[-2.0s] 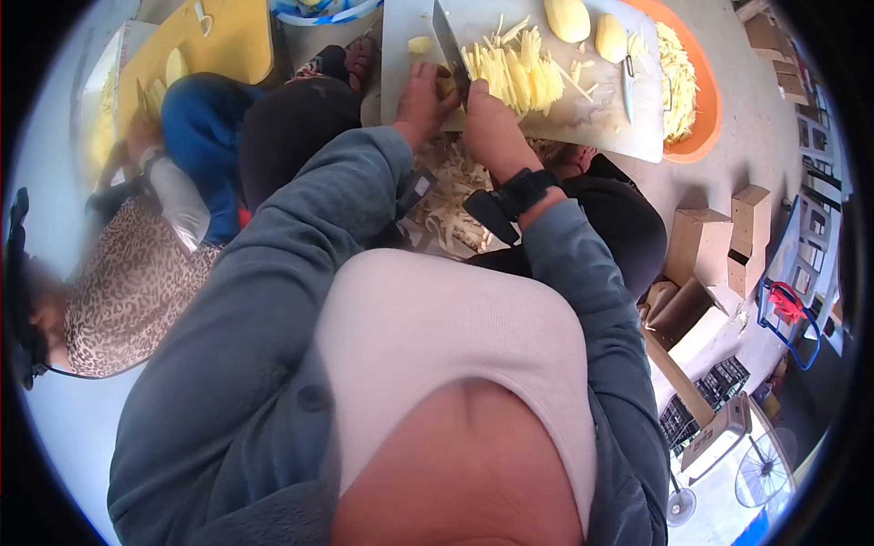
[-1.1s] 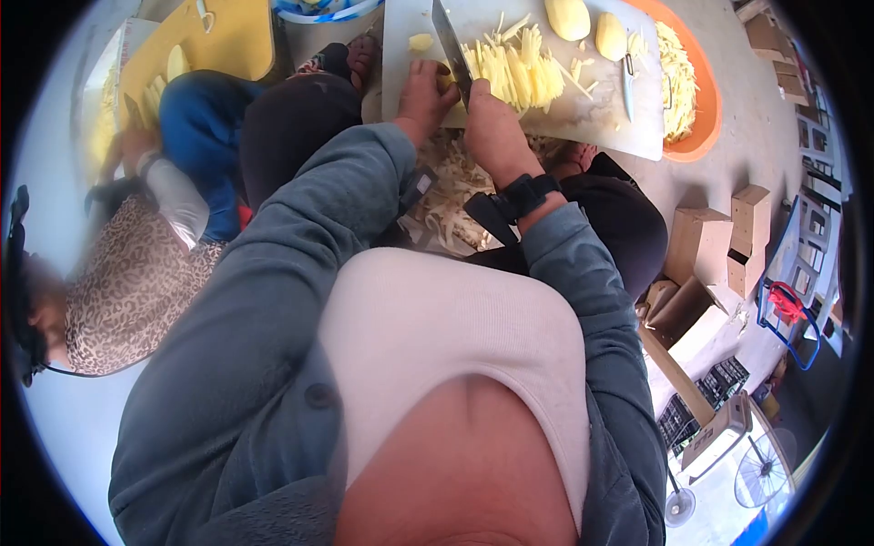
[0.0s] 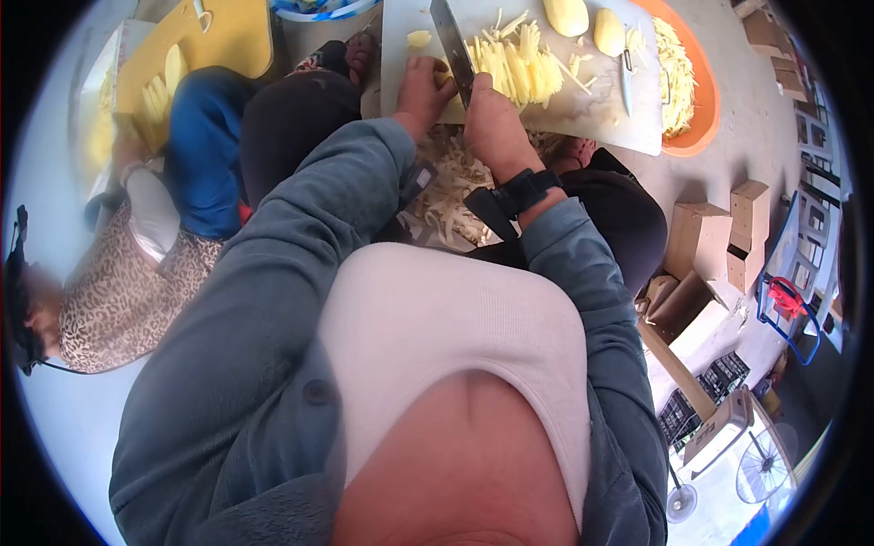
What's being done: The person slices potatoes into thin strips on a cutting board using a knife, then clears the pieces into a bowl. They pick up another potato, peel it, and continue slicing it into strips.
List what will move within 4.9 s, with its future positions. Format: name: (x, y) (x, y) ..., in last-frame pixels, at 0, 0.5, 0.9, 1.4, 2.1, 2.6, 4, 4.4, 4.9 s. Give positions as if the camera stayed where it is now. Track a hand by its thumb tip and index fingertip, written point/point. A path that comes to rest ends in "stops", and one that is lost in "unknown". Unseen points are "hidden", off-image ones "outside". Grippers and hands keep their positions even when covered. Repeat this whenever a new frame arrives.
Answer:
steel cleaver: (451, 41) (449, 44) (446, 40) (461, 42) (449, 42) (457, 42) (449, 36) (486, 24) (524, 40)
left hand: (450, 80)/(441, 68) (450, 80)/(441, 67) (452, 80)/(443, 68) (449, 77)/(441, 67) (449, 79)/(441, 69) (445, 76)/(440, 67) (447, 77)/(440, 69) (444, 47)/(449, 53) (483, 15)/(520, 34)
right hand: (475, 106)/(480, 92) (477, 109)/(478, 95) (466, 107)/(469, 94) (476, 99)/(480, 87) (470, 104)/(472, 91) (468, 96)/(477, 86) (466, 104)/(471, 92) (499, 81)/(509, 73) (524, 90)/(520, 73)

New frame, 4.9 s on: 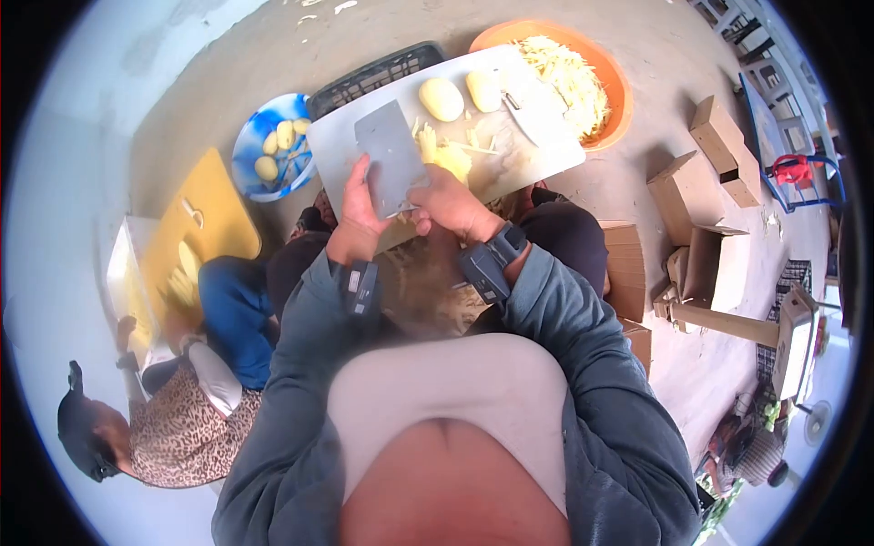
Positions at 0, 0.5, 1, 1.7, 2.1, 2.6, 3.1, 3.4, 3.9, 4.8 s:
steel cleaver: (391, 156) (406, 160) (426, 162) (460, 134) (460, 140) (462, 142) (462, 144) (444, 140) (480, 150) (467, 174)
pile of potato strips: (445, 156) (445, 156) (445, 156) (423, 177) (428, 186) (424, 187) (424, 187) (424, 187) (424, 187) (424, 177)
left hand: (362, 152)/(399, 147) (369, 148)/(403, 147) (388, 150)/(402, 151) (394, 157)/(398, 152) (425, 145)/(407, 129) (422, 149)/(414, 127) (415, 140)/(408, 120) (395, 155)/(385, 139) (381, 201)/(356, 187) (414, 185)/(372, 178)
right hand: (409, 192)/(405, 180) (425, 197)/(420, 183) (436, 200)/(434, 191) (477, 179)/(479, 160) (480, 186)/(481, 170) (483, 194)/(483, 183) (483, 194)/(483, 184) (483, 191)/(479, 179) (515, 190)/(513, 181) (484, 209)/(484, 199)

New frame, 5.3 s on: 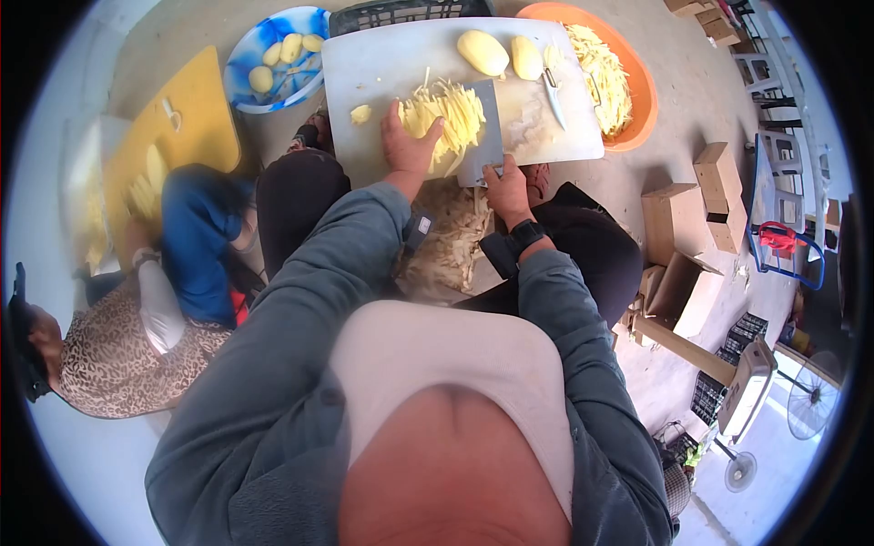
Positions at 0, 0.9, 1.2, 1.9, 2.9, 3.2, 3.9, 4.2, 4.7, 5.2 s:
steel cleaver: (482, 134) (452, 137) (463, 142) (614, 108) (639, 84) (646, 99) (492, 107) (464, 141) (475, 134) (488, 119)
pile of potato strips: (444, 117) (431, 103) (436, 103) (577, 54) (615, 71) hidden hidden hidden hidden hidden
few loose potato strips: hidden hidden hidden hidden hidden hidden (475, 55) (467, 83) (462, 65) (404, 55)
right hand: (486, 165)/(496, 160) (453, 163)/(464, 154) (457, 169)/(468, 158) (602, 128)/(597, 124) (638, 112)/(640, 109) (643, 131)/(647, 124) (528, 159)/(524, 134) (495, 179)/(490, 151) (506, 187)/(502, 157) (521, 187)/(516, 158)

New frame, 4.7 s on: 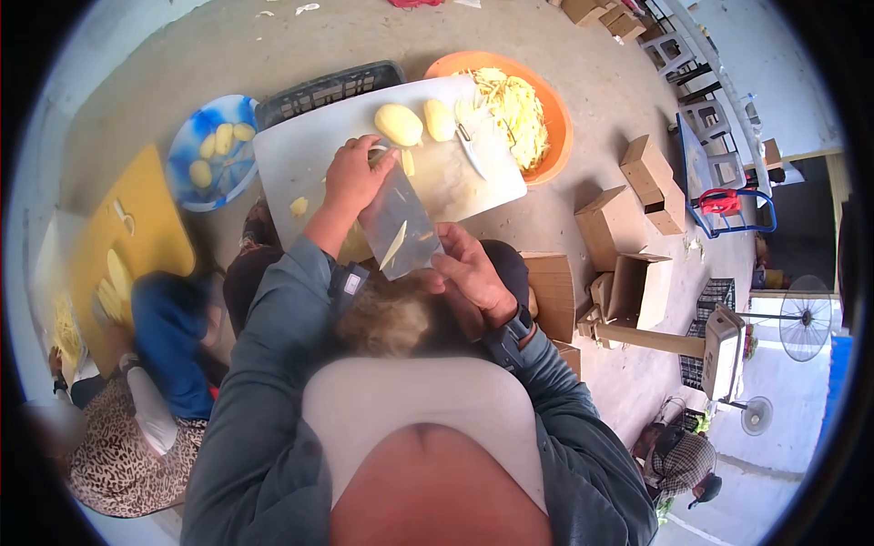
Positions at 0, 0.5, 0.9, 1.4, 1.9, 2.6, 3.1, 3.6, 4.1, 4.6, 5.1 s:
steel cleaver: (397, 218) (406, 202) (419, 203) (415, 208) (420, 214) (461, 225) (473, 255) (449, 228) (411, 230) (397, 229) (356, 202)
small rounded potato end piece: (299, 206) (299, 206) (299, 206) (299, 206) (299, 206) (299, 206) (301, 205) (304, 204) (302, 202) (323, 208) (344, 218)
few loose potato strips: (377, 149) (325, 144) (382, 137) (378, 139) (373, 134) outside hidden hidden hidden hidden hidden
left hand: (395, 155)/(377, 140) (338, 141)/(344, 144) (398, 148)/(386, 138) (393, 151)/(377, 147) (380, 143)/(372, 147) outside (527, 111)/(526, 87) (309, 175)/(306, 176) (308, 213)/(292, 200) (328, 216)/(317, 207) (344, 224)/(336, 215)
right hand: (434, 261)/(425, 234) (447, 257)/(438, 231) (454, 252)/(445, 228) (452, 256)/(442, 231) (457, 264)/(448, 239) (489, 274)/(477, 249) (501, 280)/(484, 255) (482, 267)/(470, 247) (439, 260)/(430, 244) (423, 259)/(421, 245) (393, 247)/(391, 236)

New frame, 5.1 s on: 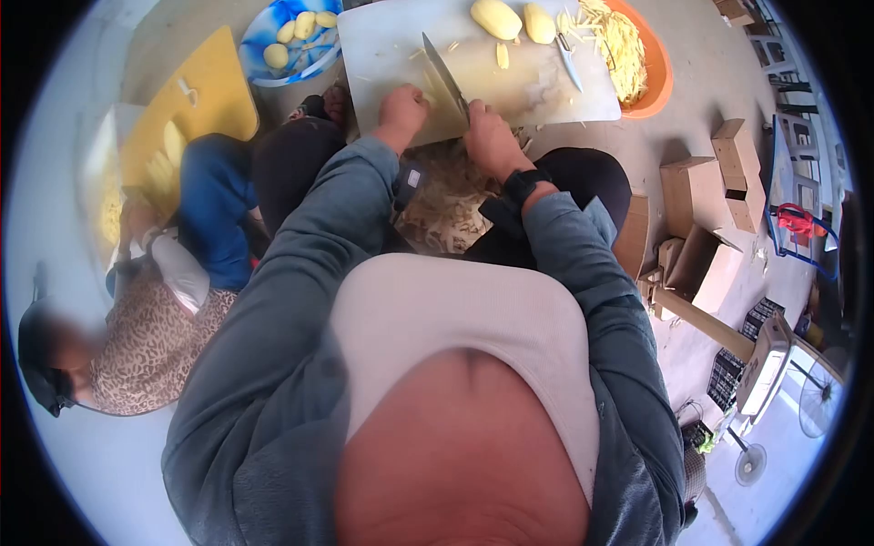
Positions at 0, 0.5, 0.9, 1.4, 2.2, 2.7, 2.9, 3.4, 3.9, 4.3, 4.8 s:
steel cleaver: (444, 75) (411, 80) (414, 80) (414, 75) (426, 68) (423, 75) (419, 76) (427, 77) (420, 71) (423, 71) (427, 71)
right hand: (476, 128)/(476, 117) (461, 137)/(459, 123) (460, 137)/(456, 120) (456, 131)/(454, 120) (464, 131)/(462, 117) (462, 136)/(459, 124) (460, 135)/(457, 124) (463, 140)/(462, 124) (457, 131)/(455, 122) unknown

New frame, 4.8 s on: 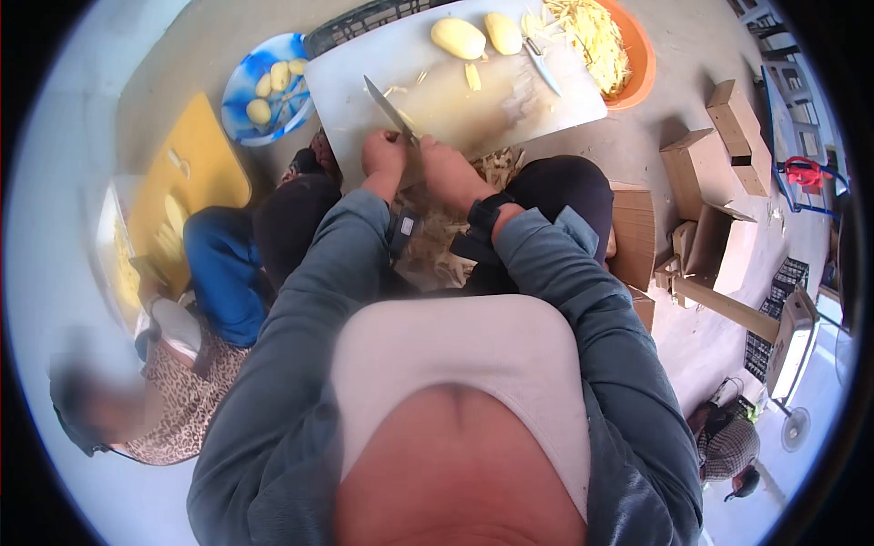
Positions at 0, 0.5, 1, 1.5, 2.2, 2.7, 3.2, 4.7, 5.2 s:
steel cleaver: (389, 109) (446, 73) (479, 72) (488, 86) (398, 124) (377, 126) (370, 121) (397, 118) (387, 125)
narrow potato slice: (472, 76) (472, 76) (476, 82) (421, 95) (390, 144) (384, 142) (380, 142) hidden hidden
left hand: (405, 135)/(398, 139) (430, 96)/(432, 87) (478, 92)/(482, 70) (432, 98)/(426, 88) (399, 147)/(381, 135) (395, 140)/(379, 139) (387, 140)/(377, 140) (388, 135)/(384, 132) (360, 130)/(346, 119)
right hand: (434, 162)/(429, 153) (474, 152)/(477, 133) (507, 153)/(510, 132) (509, 139)/(510, 126) (442, 168)/(436, 158) (429, 178)/(425, 166) (417, 174)/(416, 164) (439, 163)/(435, 153) (434, 175)/(426, 164)

